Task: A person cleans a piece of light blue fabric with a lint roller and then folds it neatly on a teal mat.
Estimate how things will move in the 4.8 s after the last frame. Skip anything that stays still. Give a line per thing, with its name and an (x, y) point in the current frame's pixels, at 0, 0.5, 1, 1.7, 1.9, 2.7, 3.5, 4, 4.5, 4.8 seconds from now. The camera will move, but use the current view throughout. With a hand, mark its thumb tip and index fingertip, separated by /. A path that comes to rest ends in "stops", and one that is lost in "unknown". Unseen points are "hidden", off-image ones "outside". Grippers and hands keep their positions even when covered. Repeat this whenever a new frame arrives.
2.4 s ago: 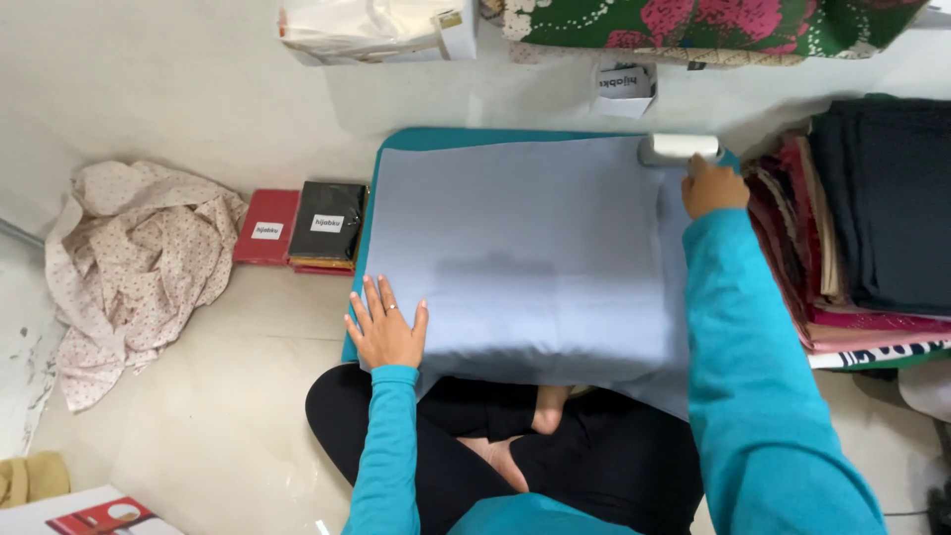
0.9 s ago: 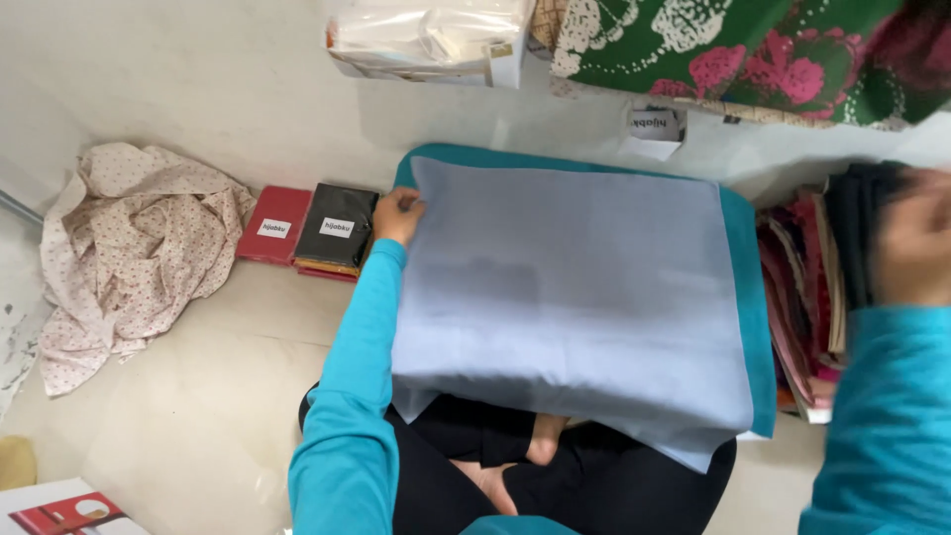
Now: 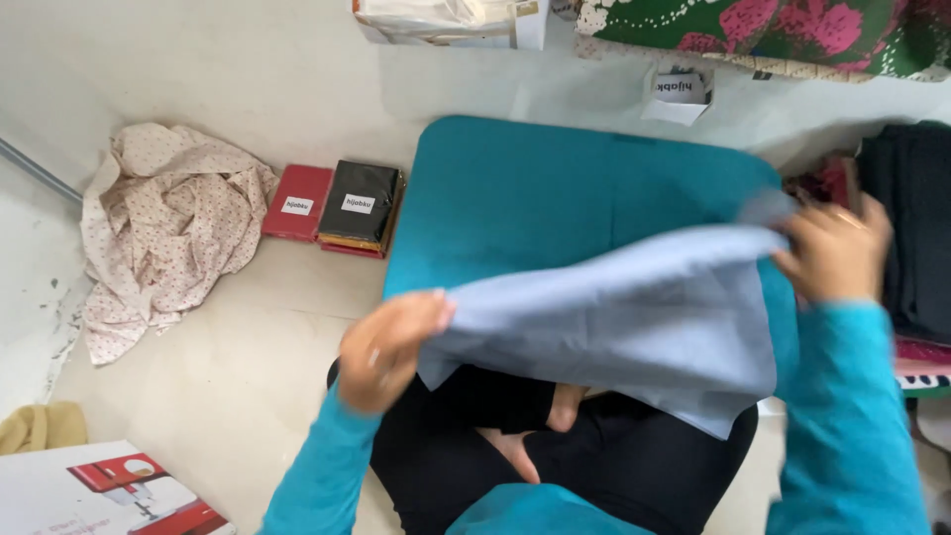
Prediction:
light blue fabric: (617, 320) (630, 277) (609, 173) (591, 244) (591, 252) (597, 224) (605, 245) (584, 234) (586, 226) (575, 225)
white lint roller with gray handle: hidden hidden hidden hidden hidden outside (779, 141) (684, 162) (422, 223) (488, 240)
left hand: (437, 327)/(441, 320) (295, 147)/(300, 129) (378, 44)/(389, 28) (453, 127)/(451, 110) (475, 154)/(451, 112) (662, 310)/(669, 299) (450, 325)/(442, 307) (416, 312)/(400, 310) (407, 321)/(404, 320) (401, 326)/(395, 324)

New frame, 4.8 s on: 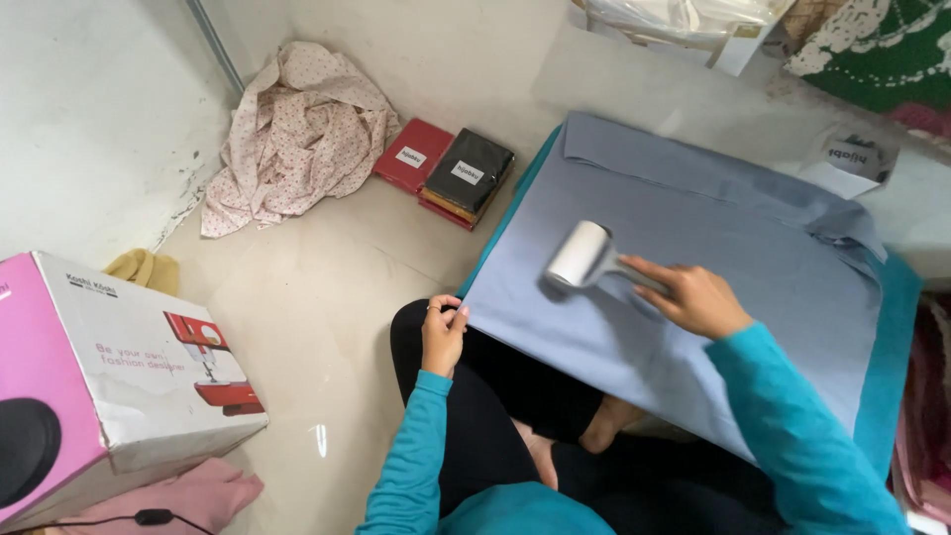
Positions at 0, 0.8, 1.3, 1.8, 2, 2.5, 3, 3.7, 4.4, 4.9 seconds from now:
light blue fabric: (676, 275) (680, 285) (694, 286) (687, 290) stops
white lint roller with gray handle: (587, 259) (581, 282) (593, 301) (745, 394) (717, 314) (650, 217) (571, 194) (706, 317) (747, 354) (843, 283)
left hand: (464, 309)/(459, 305) (455, 305)/(455, 299) (462, 313)/(458, 303) (635, 320)/(629, 281) (610, 304)/(602, 268) (562, 283)/(544, 247) (560, 282)/(543, 246) (557, 285)/(532, 244) stops
right hand: (636, 292)/(626, 263) (638, 307)/(617, 276) (647, 334)/(629, 302) (788, 466)/(791, 422) (744, 373)/(750, 337) (678, 262)/(681, 231) (597, 240)/(598, 211) (721, 372)/(731, 345) (753, 418)/(772, 384) (835, 326)/(857, 308)

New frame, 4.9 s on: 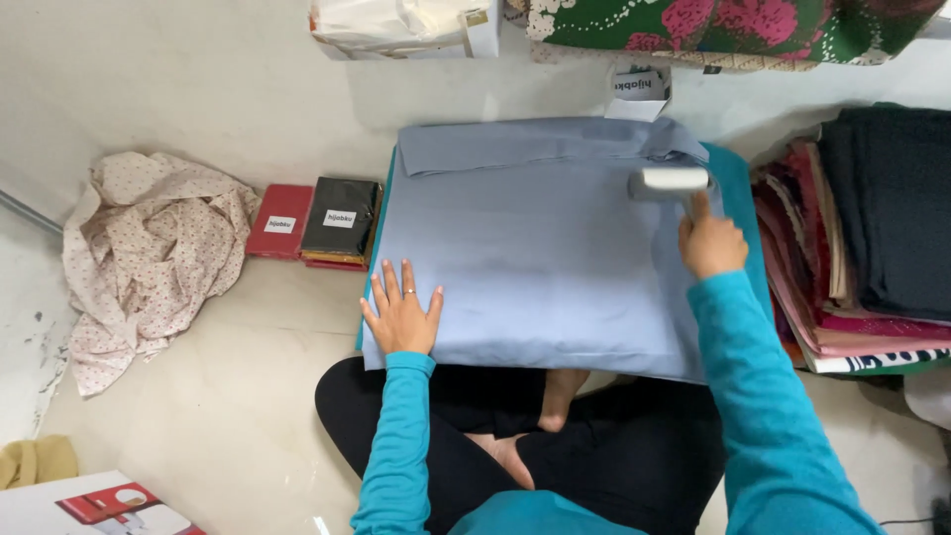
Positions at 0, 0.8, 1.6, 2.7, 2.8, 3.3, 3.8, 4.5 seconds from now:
light blue fabric: (547, 247) (547, 247) (538, 263) (534, 268) (536, 273) (551, 266) (550, 257) (550, 257)
white lint roller with gray handle: (673, 184) (736, 352) (551, 282) (676, 328) (645, 329) (431, 337) (653, 323) (675, 210)
left hand: (441, 291)/(406, 263) (438, 297)/(402, 267) (364, 363)/(361, 362) (349, 368)/(337, 358) (349, 370)/(337, 360) (385, 322)/(383, 310) (527, 303)/(509, 267) (522, 298)/(505, 257)
right hand: (685, 223)/(696, 199) (768, 417)/(779, 376) (618, 291)/(586, 265) (755, 351)/(725, 320) (721, 350)/(689, 317) (494, 336)/(457, 317) (711, 377)/(696, 334) (690, 256)/(703, 223)

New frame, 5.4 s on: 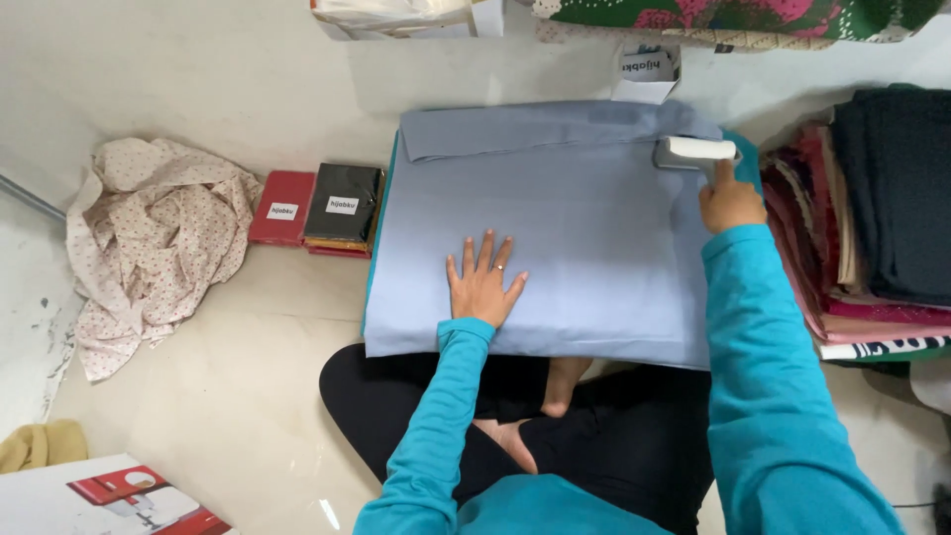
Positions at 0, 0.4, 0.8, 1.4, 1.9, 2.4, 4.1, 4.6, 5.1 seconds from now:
white lint roller with gray handle: (698, 153) (751, 301) (680, 291) (459, 298) (406, 319) (627, 324) hidden hidden hidden
left hand: (525, 276)/(509, 241) (495, 299)/(475, 261) (378, 341)/(349, 331) (355, 348)/(355, 346) (353, 347)/(355, 349) (342, 343)/(338, 341) (517, 304)/(501, 263) (518, 304)/(501, 264) (495, 288)/(481, 255)
right hand: (708, 186)/(721, 162) (796, 368)/(800, 319) (755, 316)/(723, 280) (519, 294)/(487, 278) (469, 314)/(433, 299) (699, 347)/(663, 311) unknown

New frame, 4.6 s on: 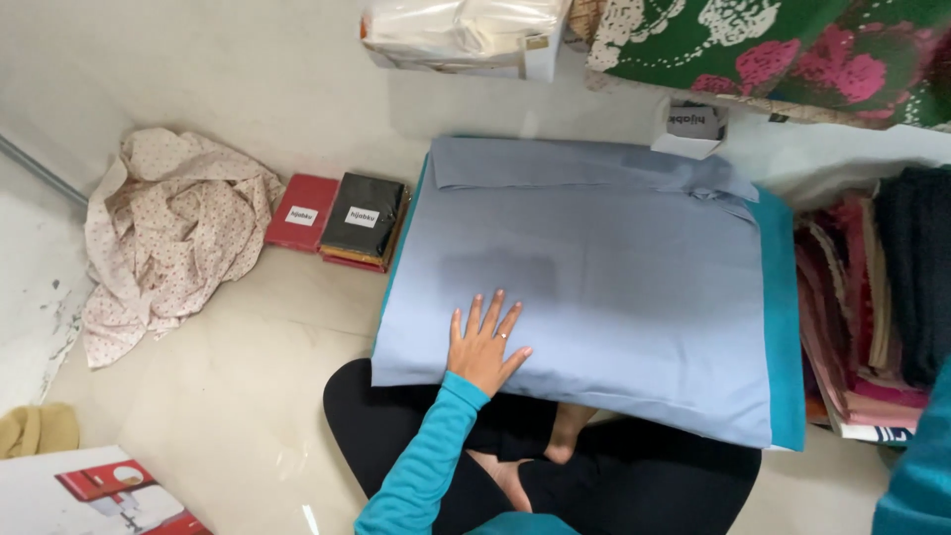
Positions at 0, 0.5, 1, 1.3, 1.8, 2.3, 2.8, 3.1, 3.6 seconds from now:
left hand: (530, 350)/(519, 305) (509, 329)/(499, 292) (441, 176)/(442, 184) (446, 167)/(444, 176) (419, 142)/(423, 140) (417, 139)/(422, 139) (421, 137)/(412, 152) (420, 137)/(428, 135) (422, 133)/(426, 131)

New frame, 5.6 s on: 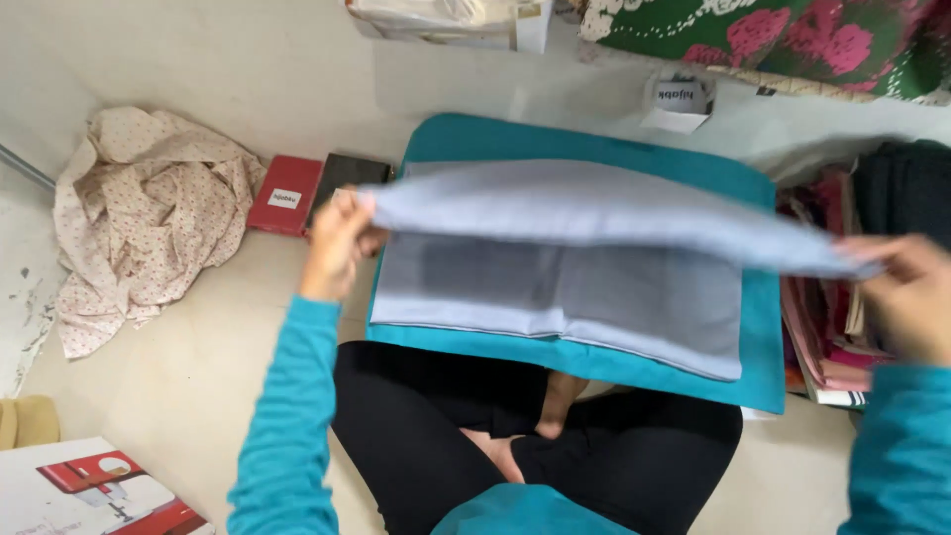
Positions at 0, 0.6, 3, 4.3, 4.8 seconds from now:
light blue fabric: (572, 260) (574, 268) (593, 309) (577, 296) (580, 304)
left hand: (367, 204)/(372, 199) (418, 246)/(418, 203) (359, 162)/(339, 152) (392, 360)/(372, 346) (400, 380)/(387, 365)
right hand: (827, 290)/(826, 279) (768, 300)/(758, 295) (909, 219)/(906, 223) (759, 408)/(764, 392) (791, 389)/(816, 378)

